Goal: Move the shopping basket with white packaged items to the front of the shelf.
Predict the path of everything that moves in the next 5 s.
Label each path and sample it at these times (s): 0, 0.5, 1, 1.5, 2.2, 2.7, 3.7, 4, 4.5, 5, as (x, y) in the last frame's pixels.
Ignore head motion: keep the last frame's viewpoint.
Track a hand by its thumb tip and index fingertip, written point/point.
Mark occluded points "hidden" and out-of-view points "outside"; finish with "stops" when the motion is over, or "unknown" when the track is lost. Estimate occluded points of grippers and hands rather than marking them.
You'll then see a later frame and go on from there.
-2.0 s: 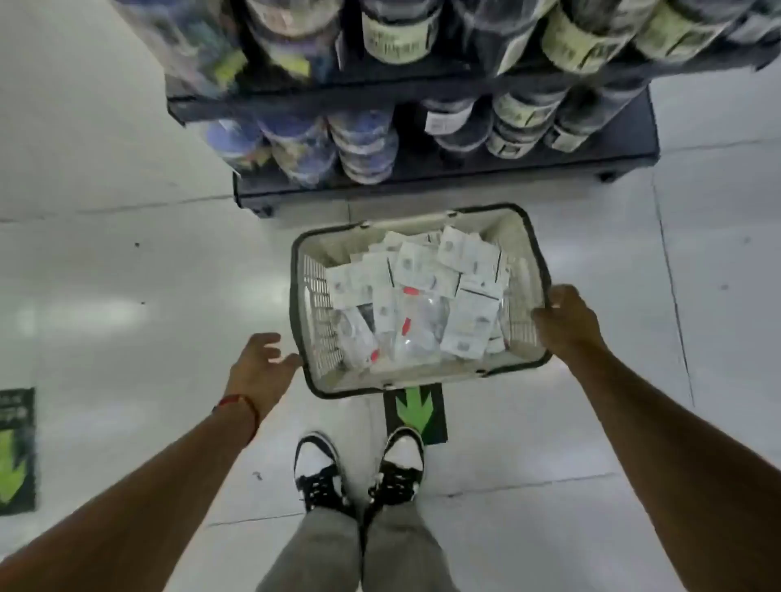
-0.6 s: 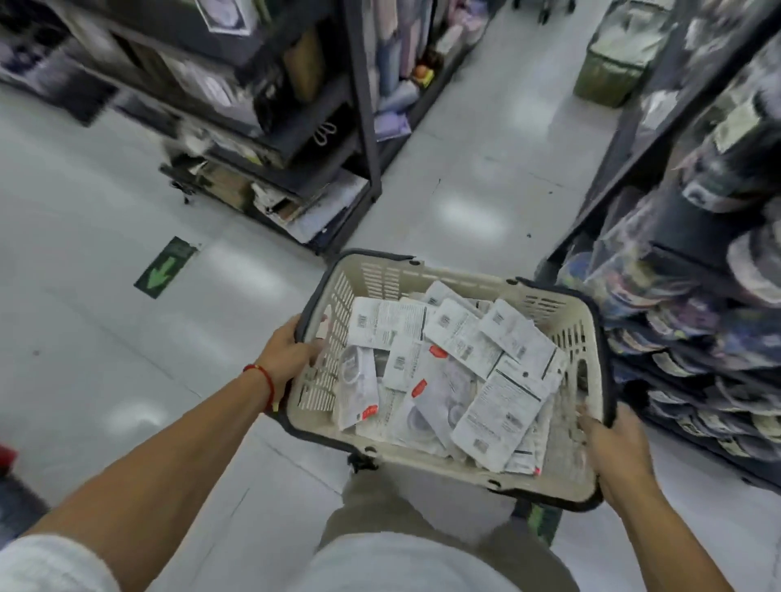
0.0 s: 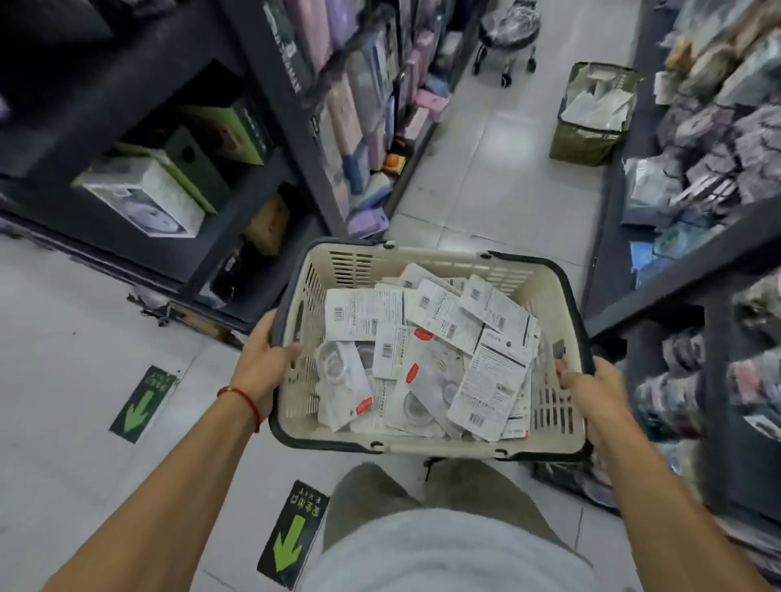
beige shopping basket: (432, 352) (486, 129) (540, 13) outside outside outside outside outside (611, 16) (604, 26)
left hand: (301, 344)/(298, 308) (389, 128)/(390, 105) (458, 1)/outside outside outside outside outside outside outside (603, 8)/(604, 2)
right hand: (560, 366)/(561, 359) (602, 162)/(604, 162) (630, 58)/(630, 56) outside outside outside outside outside (595, 50)/(590, 57) (594, 51)/(592, 59)

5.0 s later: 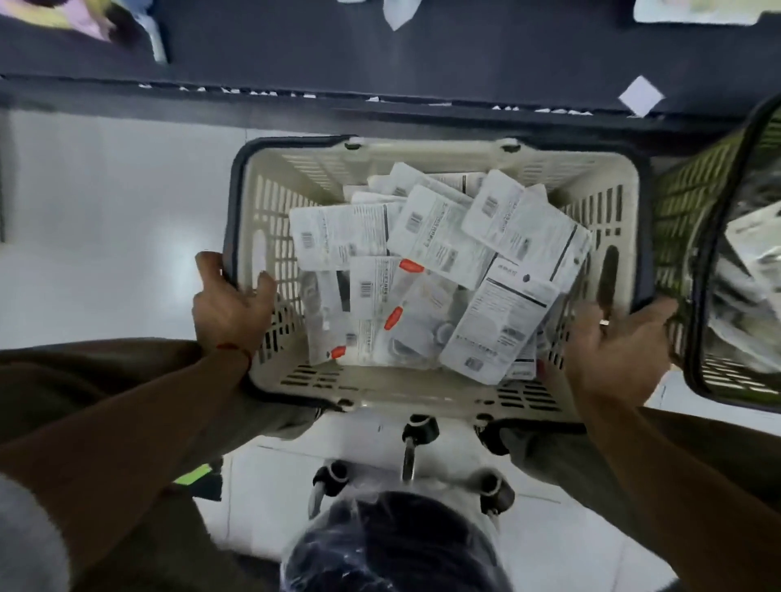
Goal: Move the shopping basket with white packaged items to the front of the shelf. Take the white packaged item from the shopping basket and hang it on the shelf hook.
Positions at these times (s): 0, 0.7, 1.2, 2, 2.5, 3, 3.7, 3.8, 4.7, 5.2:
beige shopping basket: (439, 281) (410, 328) stops
white correction tape pack: (498, 323) (498, 323) (504, 331) (308, 255) (343, 334) (289, 173) (428, 181) (405, 187) (243, 132) hidden
white correction tape pack: (421, 332) (421, 332) (421, 332) (417, 330) (386, 389) (307, 227) (444, 194) (409, 202) (235, 146) hidden
white correction tape pack: (525, 227) (525, 227) (525, 227) (525, 227) (521, 226) (516, 226) (460, 259) (437, 256) (336, 180) hidden
white correction tape pack: (442, 237) (442, 237) (442, 237) (442, 237) (442, 237) (442, 237) hidden hidden (477, 299) hidden
left hand: (260, 273)/(227, 273) (344, 301)/(314, 235) (416, 345)/(429, 331) (324, 263)/(303, 234) (378, 346)/(362, 276) (336, 209)/(288, 124) (464, 217)/(471, 172) (442, 279)/(454, 186) (329, 215)/(312, 99) unknown
right hand: (601, 307)/(638, 309) (513, 310)/(550, 305) (524, 322)/(543, 307) (414, 333)/(441, 276) (378, 316)/(423, 290) (521, 272)/(541, 223) (485, 217)/(521, 205) (450, 210)/(500, 178) (535, 130)/(539, 156) unknown

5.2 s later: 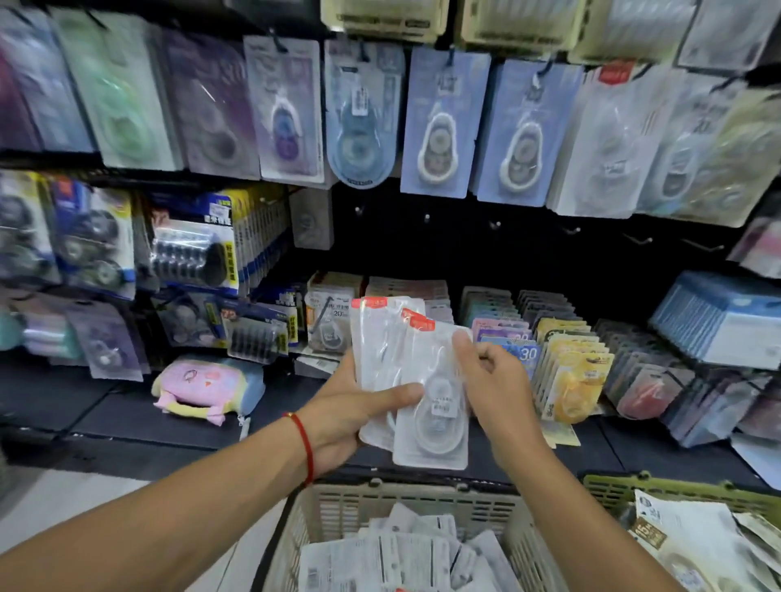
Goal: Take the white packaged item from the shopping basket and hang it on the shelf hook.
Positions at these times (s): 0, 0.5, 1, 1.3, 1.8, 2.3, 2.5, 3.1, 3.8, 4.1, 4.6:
white correction tape pack: (362, 360) (237, 266) (217, 233) (249, 231) (269, 246) (227, 243) (226, 241) (248, 241) (298, 251) (286, 261) (287, 255)
white correction tape pack: (381, 354) (250, 251) (216, 206) (239, 202) (252, 215) (236, 226) (233, 221) (247, 220) (297, 230) (320, 232) (318, 234)
white correction tape pack: (405, 354) (301, 284) (279, 245) (306, 252) (325, 266) (354, 251) (349, 251) (360, 242) (333, 190) stops
white correction tape pack: (433, 395) (359, 251) (334, 238) (353, 229) (278, 167) (278, 167) (278, 167) hidden hidden hidden hidden
left hand: (420, 397)/(403, 344) (317, 282)/(271, 259) (297, 249)/(251, 233) (322, 257)/(285, 229) (330, 261)/(308, 246) (272, 244)/(256, 237) (271, 241)/(256, 235) (300, 265)/(278, 239) (319, 261)/(307, 257) (294, 264)/(288, 254) (291, 265)/(284, 252)
right hand: (458, 333)/(460, 366) (376, 257)/(383, 263) (362, 248)/(370, 260) (376, 245)/(389, 245) (332, 267)/(346, 262) (360, 245)/(371, 242) (357, 243)/(369, 242) (372, 244)/(381, 236) (349, 255)/(354, 249) (363, 247)/(363, 245) (357, 245)/(365, 249)

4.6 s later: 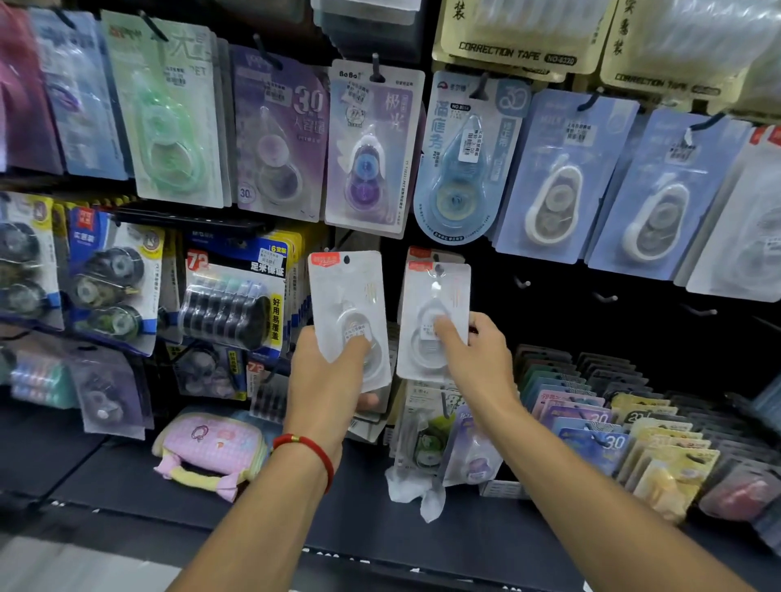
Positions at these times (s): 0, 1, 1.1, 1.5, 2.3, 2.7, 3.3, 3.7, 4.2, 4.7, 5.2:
white correction tape pack: (350, 320) (441, 331) (440, 331) (431, 326) stops
white correction tape pack: (433, 322) (415, 263) (415, 263) (415, 263) hidden hidden hidden hidden hidden hidden hidden
left hand: (361, 338)/(352, 319) (408, 376)/(411, 330) (405, 377)/(409, 330) (403, 372)/(406, 323) (420, 493)/(429, 478) outside outside outside outside outside outside
right hand: (438, 312)/(442, 316) (446, 326)/(439, 319) (444, 325)/(436, 318) (438, 321)/(437, 320) (503, 540)/(496, 527) outside outside outside outside outside outside

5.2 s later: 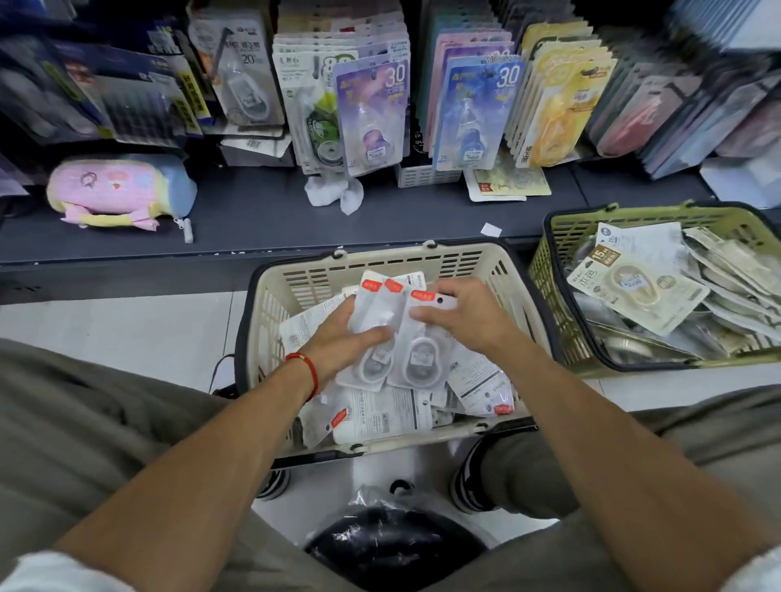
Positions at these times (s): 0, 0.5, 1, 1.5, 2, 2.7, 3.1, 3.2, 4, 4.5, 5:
white correction tape pack: (364, 311) (368, 304) (329, 302) (307, 277) (265, 155) outside outside outside outside outside outside
white correction tape pack: (381, 332) (385, 314) (344, 301) (319, 270) (283, 143) outside outside outside outside outside outside
white correction tape pack: (422, 342) (408, 348) (372, 329) (357, 292) (288, 144) outside outside outside outside outside outside
white correction tape pack: (476, 378) (476, 378) (457, 361) (444, 248) (334, 119) outside outside stops
left hand: (393, 327)/(384, 301) (408, 334)/(392, 306) (378, 327)/(359, 306) (365, 284)/(359, 278) (339, 173)/(321, 153) outside outside outside outside outside outside
right hand: (411, 312)/(415, 303) (410, 300)/(414, 301) (457, 354)/(475, 328) (462, 254)/(455, 247) (383, 166)/(415, 142) outside outside outside outside outside outside

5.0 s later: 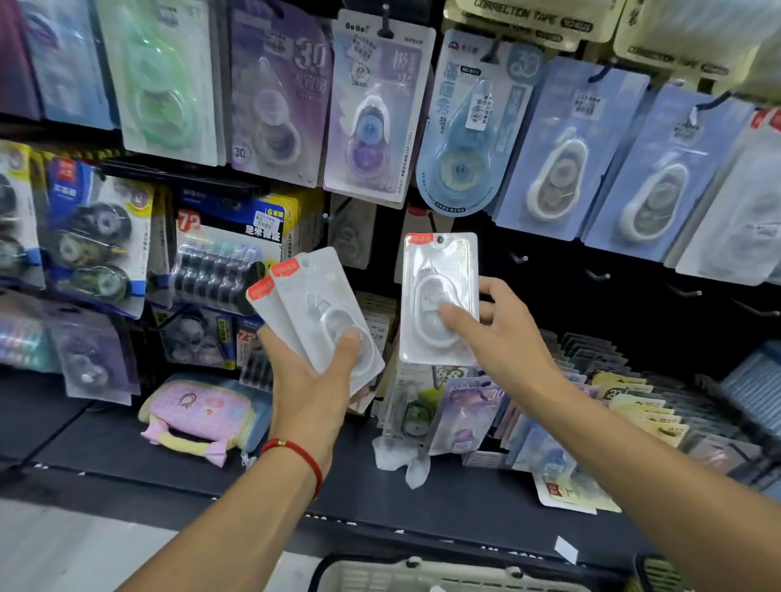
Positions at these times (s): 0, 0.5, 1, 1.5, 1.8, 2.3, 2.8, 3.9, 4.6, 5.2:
white correction tape pack: (273, 315) (297, 315) (354, 330) (342, 324) (369, 321) (424, 314) (434, 299) (423, 289) stops
white correction tape pack: (327, 320) (358, 332) (430, 325) (444, 300) (432, 284) (450, 240) hidden hidden hidden hidden
white correction tape pack: (439, 299) (431, 250) (431, 250) (431, 250) hidden hidden hidden hidden hidden hidden
left hand: (357, 325)/(301, 300) (384, 345)/(322, 308) (380, 339)/(348, 310) (356, 356)/(340, 313) (373, 359)/(354, 315) (403, 371)/(389, 317) (413, 370)/(397, 314) (385, 460)/(393, 426) outside outside
right hand: (444, 303)/(458, 283) (429, 313)/(433, 303) (443, 327)/(446, 326) (454, 293)/(457, 298) (454, 305)/(450, 302) (436, 334)/(441, 322) (450, 306)/(454, 303) (458, 396)/(447, 381) outside outside

